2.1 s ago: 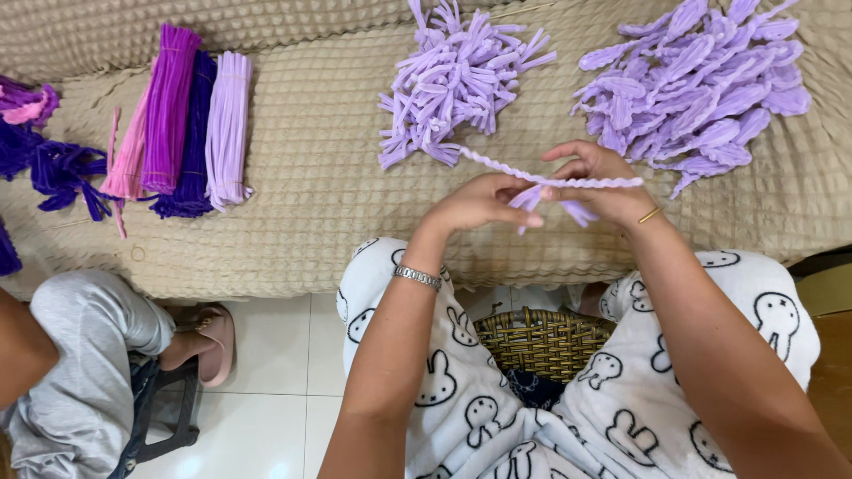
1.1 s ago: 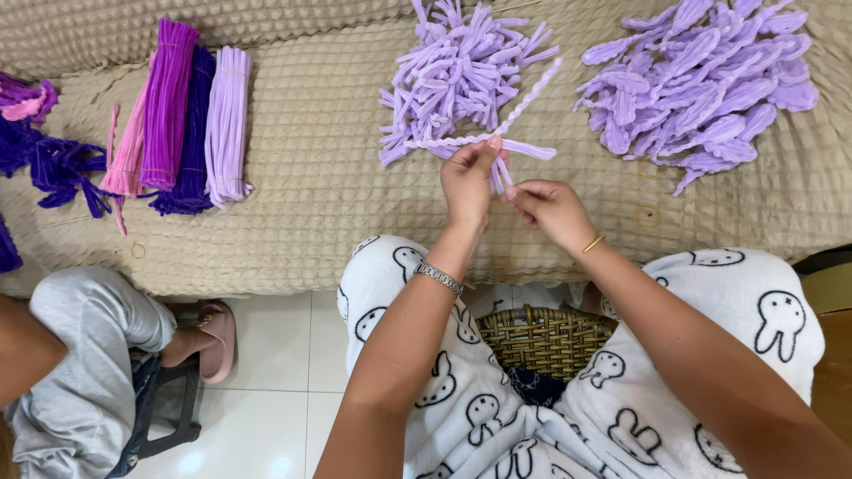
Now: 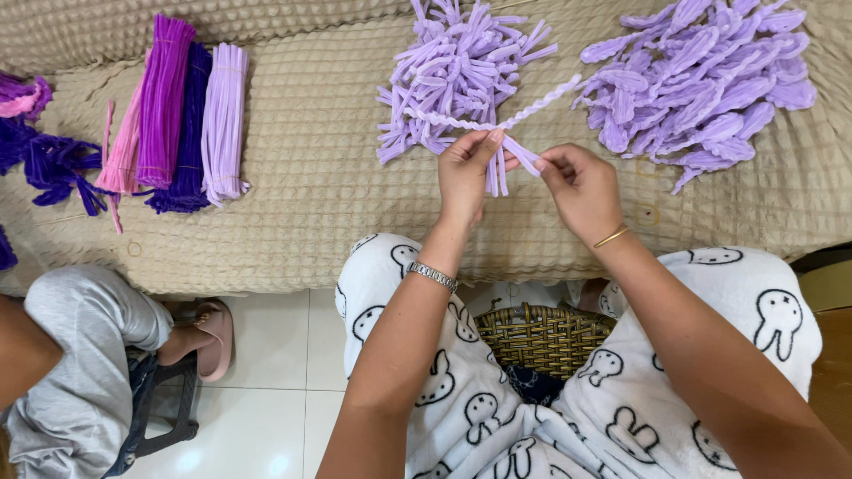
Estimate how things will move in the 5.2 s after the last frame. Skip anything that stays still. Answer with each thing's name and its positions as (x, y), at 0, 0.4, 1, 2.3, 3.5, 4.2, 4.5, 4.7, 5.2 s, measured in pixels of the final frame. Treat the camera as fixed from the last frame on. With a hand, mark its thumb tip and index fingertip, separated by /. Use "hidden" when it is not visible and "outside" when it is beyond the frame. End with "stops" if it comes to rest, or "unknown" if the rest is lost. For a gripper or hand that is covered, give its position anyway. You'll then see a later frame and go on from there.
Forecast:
lavender pipe-cleaner petal: (499, 136) (534, 156) (517, 144) (501, 135) (531, 169) (538, 164) (549, 163) (552, 163) (551, 171)
left hand: (498, 130)/(502, 132) (534, 153)/(533, 157) (515, 138)/(519, 143) (497, 129)/(498, 132) (539, 157)/(538, 153) (543, 145)/(540, 142) (547, 152)/(540, 143) (543, 162)/(540, 147) (543, 170)/(551, 160)
right hand: (538, 164)/(537, 158) (544, 159)/(544, 156) (552, 170)/(546, 180) (540, 164)/(537, 174) (532, 177)/(525, 186) (521, 178)/(516, 177) (533, 173)/(526, 171) (543, 163)/(538, 166) (541, 174)/(538, 188)

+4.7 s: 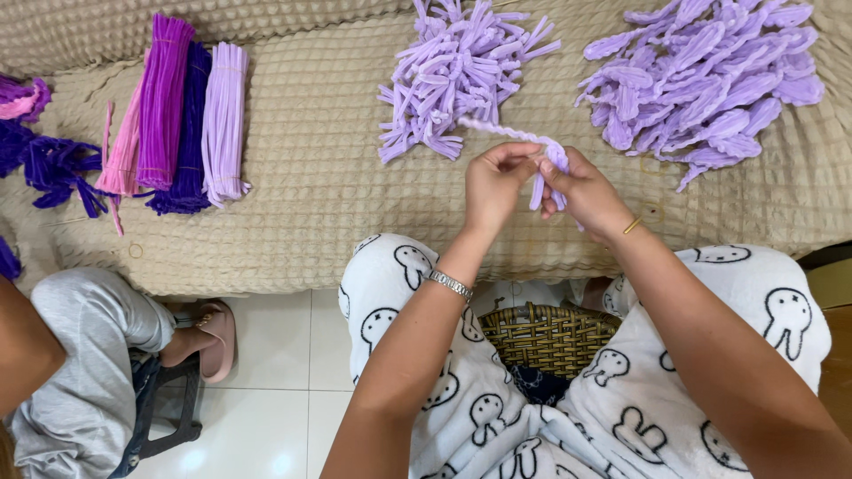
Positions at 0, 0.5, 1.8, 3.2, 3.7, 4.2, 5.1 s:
lavender pipe-cleaner petal: (554, 162) (553, 171) (527, 161) (545, 213) (552, 224) (563, 239) (568, 240)
left hand: (545, 162)/(541, 146) (544, 169)/(553, 159) (519, 132)/(526, 131) (579, 215)/(586, 231) (586, 225)/(597, 236) (598, 264)/(609, 284) (605, 255)/(618, 294)
right hand: (544, 162)/(539, 165) (543, 174)/(540, 187) (527, 182)/(535, 211) (541, 181)/(549, 184) (537, 186)/(562, 202) (553, 200)/(575, 221) (548, 200)/(592, 211)

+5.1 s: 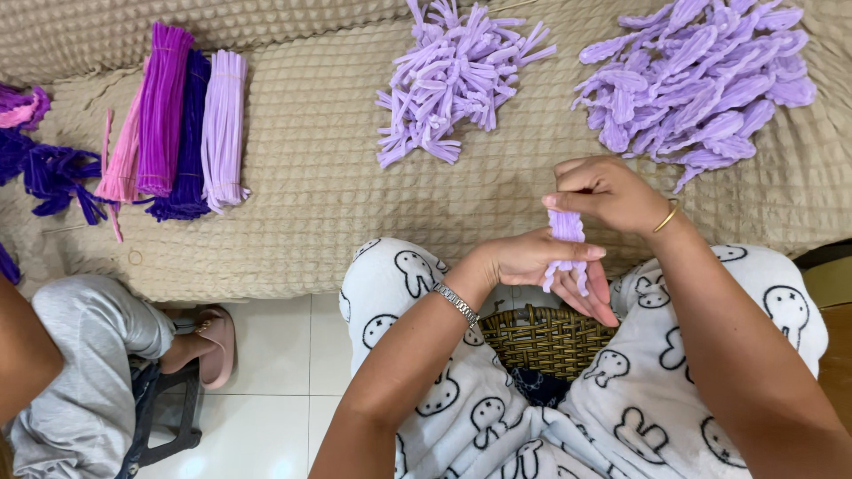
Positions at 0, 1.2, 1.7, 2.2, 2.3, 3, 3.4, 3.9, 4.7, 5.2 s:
lavender pipe-cleaner petal: (566, 242) (512, 166) (514, 176) (513, 177) (518, 177) (524, 169) (518, 169) (522, 179) (510, 166) (499, 162)
left hand: (603, 257)/(616, 296) (537, 165)/(535, 162) (530, 168)/(523, 189) (531, 167)/(530, 185) (535, 168)/(533, 190) (551, 168)/(535, 200) (533, 161)/(518, 194) (555, 179)/(530, 206) (538, 161)/(534, 197) (525, 157)/(526, 190)
right hand: (546, 202)/(589, 213) (537, 179)/(538, 197) (552, 179)/(545, 180) (548, 189)/(539, 184) (546, 184)/(536, 191) (541, 186)/(537, 206) (527, 195)/(534, 207) (545, 200)/(541, 215) (538, 190)/(552, 198) (540, 179)/(543, 177)

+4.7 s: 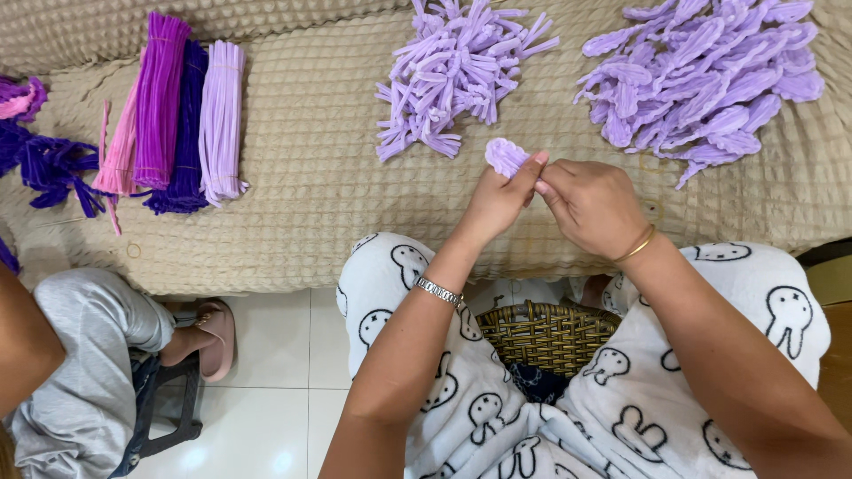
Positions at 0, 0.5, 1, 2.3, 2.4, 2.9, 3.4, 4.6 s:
left hand: (539, 156)/(535, 193) (526, 152)/(527, 185) (523, 155)/(528, 176) (528, 152)/(534, 172) (533, 155)/(538, 174) (537, 163)/(535, 190) (548, 163)/(549, 190) (524, 152)/(524, 182)
right hand: (539, 186)/(553, 194) (541, 175)/(544, 172) (535, 182)/(540, 176) (529, 175)/(534, 164) (531, 175)/(536, 167) (540, 188)/(541, 196) (548, 168)/(552, 192) (526, 181)/(533, 187)

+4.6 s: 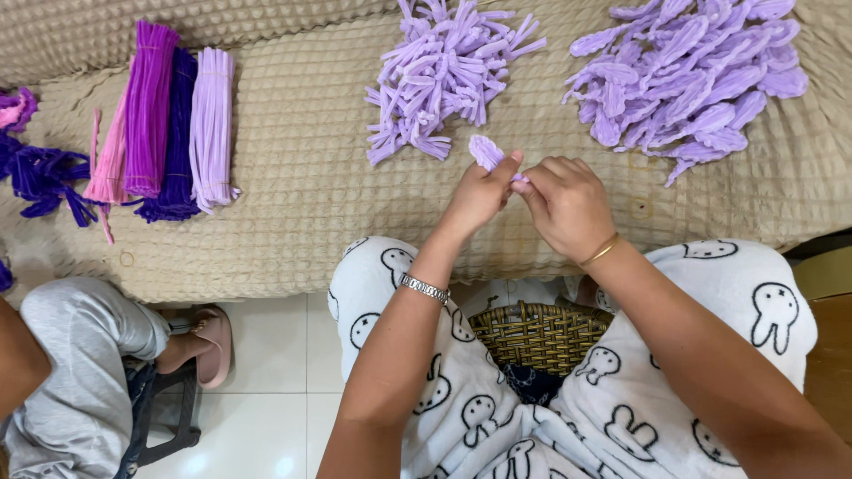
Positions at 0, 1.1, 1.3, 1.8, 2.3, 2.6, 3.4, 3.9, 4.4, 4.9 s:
lavender pipe-cleaner petal: (494, 158) (508, 160) (495, 149) (527, 149) (598, 118) hidden hidden hidden hidden hidden
lavender pipe-cleaner bundle with twisted arms: hidden hidden hidden hidden hidden hidden hidden hidden (425, 140) (524, 156)
knotted lavender pipe-cleaner bundle: hidden hidden hidden hidden hidden hidden hidden hidden (446, 169) (488, 239)
knotted lavender pipe-cleaner bundle: hidden hidden hidden hidden hidden hidden hidden hidden (429, 131) (512, 162)
left hand: (515, 154)/(515, 184) (539, 161)/(531, 187) (528, 152)/(520, 175) (533, 169)/(532, 173) (537, 178)/(537, 176) (517, 236)/(507, 235) (388, 160)/(386, 160) (407, 158)/(401, 155) (413, 168)/(408, 167) (510, 178)/(499, 166)
right hand: (517, 184)/(524, 189) (530, 188)/(527, 194) (527, 174)/(518, 181) (546, 165)/(542, 146) (605, 117)/(613, 120) (541, 164)/(541, 160) (551, 210)/(498, 190) (572, 206)/(541, 198) (542, 186)/(529, 164) (530, 160)/(541, 124)

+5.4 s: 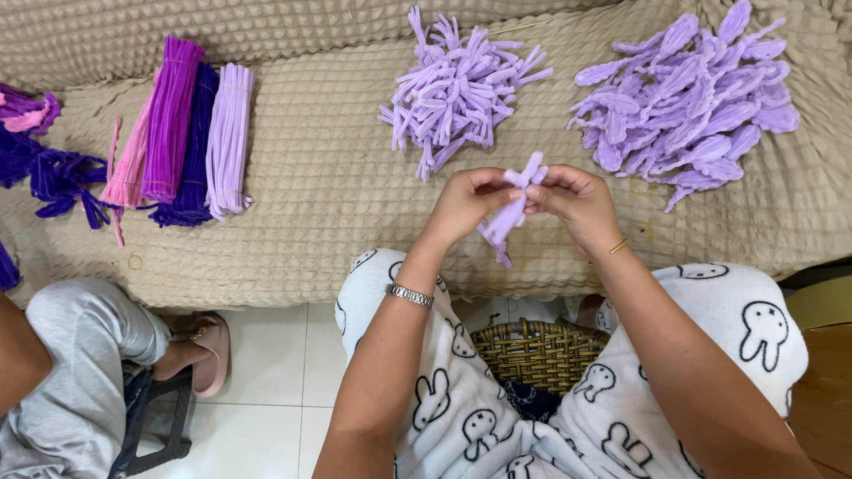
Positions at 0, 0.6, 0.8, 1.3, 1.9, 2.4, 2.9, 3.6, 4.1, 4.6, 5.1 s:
lavender pipe-cleaner bundle with twisted arms: (514, 202) (533, 187) (534, 184) (530, 187) (528, 214) (543, 224) (515, 185) (502, 174) (506, 172) (512, 176) (474, 160)
knotted lavender pipe-cleaner bundle: (524, 177) (485, 166) (447, 162) (447, 162) (447, 162) (447, 162) (447, 162) hidden hidden hidden hidden
left hand: (527, 196)/(522, 179) (488, 179)/(486, 166) (517, 204)/(522, 169) (530, 189)/(532, 198) (523, 223)/(524, 225) (531, 225)/(537, 239) (526, 181)/(524, 178) (505, 167)/(501, 168) (506, 165)/(503, 160) (516, 170)/(511, 170) (481, 150)/(473, 155)
right hand: (525, 189)/(532, 177) (565, 169)/(567, 154) (563, 170)/(562, 160) (559, 176)/(565, 174) (522, 199)/(521, 189) (571, 165)/(575, 164) (589, 158)/(590, 150) (509, 211)/(526, 186) (520, 209)/(523, 200) (544, 187)/(543, 183) (542, 206)/(536, 217)

